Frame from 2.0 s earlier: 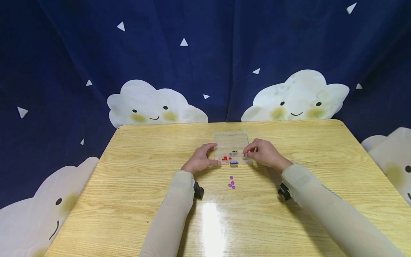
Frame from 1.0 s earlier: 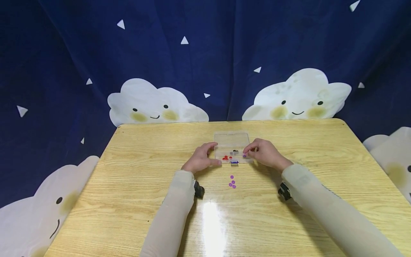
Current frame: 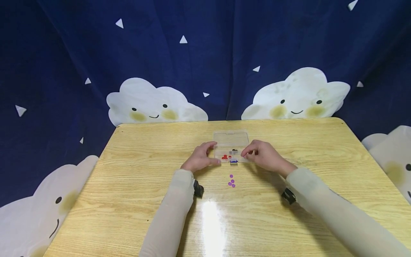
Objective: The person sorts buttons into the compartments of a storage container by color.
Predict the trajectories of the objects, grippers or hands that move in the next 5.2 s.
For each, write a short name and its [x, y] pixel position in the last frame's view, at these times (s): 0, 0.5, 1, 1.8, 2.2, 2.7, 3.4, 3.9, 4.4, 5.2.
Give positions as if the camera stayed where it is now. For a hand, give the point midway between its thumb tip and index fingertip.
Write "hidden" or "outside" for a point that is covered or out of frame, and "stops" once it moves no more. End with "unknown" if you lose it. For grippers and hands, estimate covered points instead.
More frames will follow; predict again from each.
right hand: [246, 155] [242, 161] [237, 168] [232, 176] [232, 177] [232, 175] [232, 175] [234, 177] [235, 176] [238, 169]

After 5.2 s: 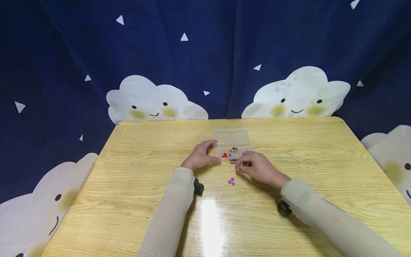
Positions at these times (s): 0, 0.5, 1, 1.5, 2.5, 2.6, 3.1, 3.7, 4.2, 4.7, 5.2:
purple button: [237, 168] [242, 162] [247, 156] stops
right hand: [238, 168] [244, 161] [249, 157] [251, 154] [248, 152] [248, 152] [249, 152] [249, 152] [250, 152] [249, 152] [246, 154]

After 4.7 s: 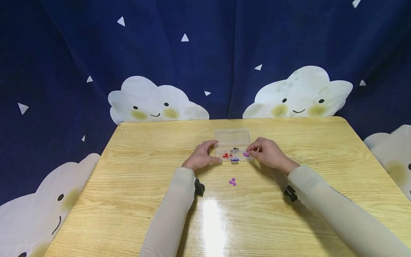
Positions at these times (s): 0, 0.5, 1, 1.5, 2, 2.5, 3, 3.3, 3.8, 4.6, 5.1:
right hand: [250, 153] [247, 154] [245, 157] [240, 165] [234, 175] [232, 180] stops

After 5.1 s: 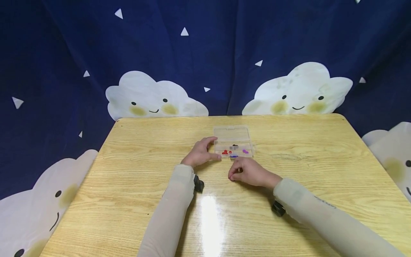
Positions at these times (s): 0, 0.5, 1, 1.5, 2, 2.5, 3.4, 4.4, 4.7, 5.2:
purple button: [230, 178] [233, 175] [242, 169] [248, 156] [248, 150] [247, 149] [247, 149] [247, 150] [247, 150] hidden
right hand: [231, 178] [235, 174] [242, 168] [250, 155] [251, 149] [251, 150] [250, 148] [250, 147] [250, 148] [249, 152]

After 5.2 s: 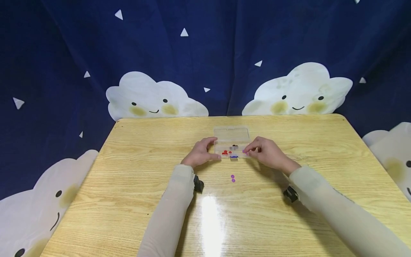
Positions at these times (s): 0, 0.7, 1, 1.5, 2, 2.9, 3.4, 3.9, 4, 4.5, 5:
purple button: [232, 176] [232, 176] [232, 176] [232, 176] [232, 176] [233, 176] [233, 177] [232, 177] [233, 177] [234, 173] [238, 166]
right hand: [248, 152] [235, 169] [233, 175] [233, 177] [233, 177] [235, 176] [234, 177] [233, 176] [234, 176] [236, 172] [239, 164]

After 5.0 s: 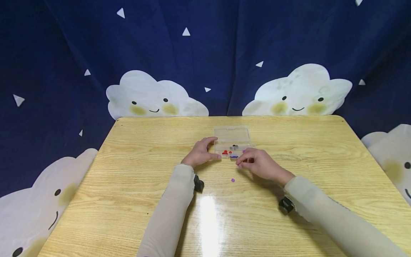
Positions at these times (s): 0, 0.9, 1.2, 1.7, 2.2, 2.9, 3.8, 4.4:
purple button: [238, 166] [243, 153] [242, 150] [242, 149] [243, 149] [242, 150] stops
right hand: [240, 164] [245, 152] stops

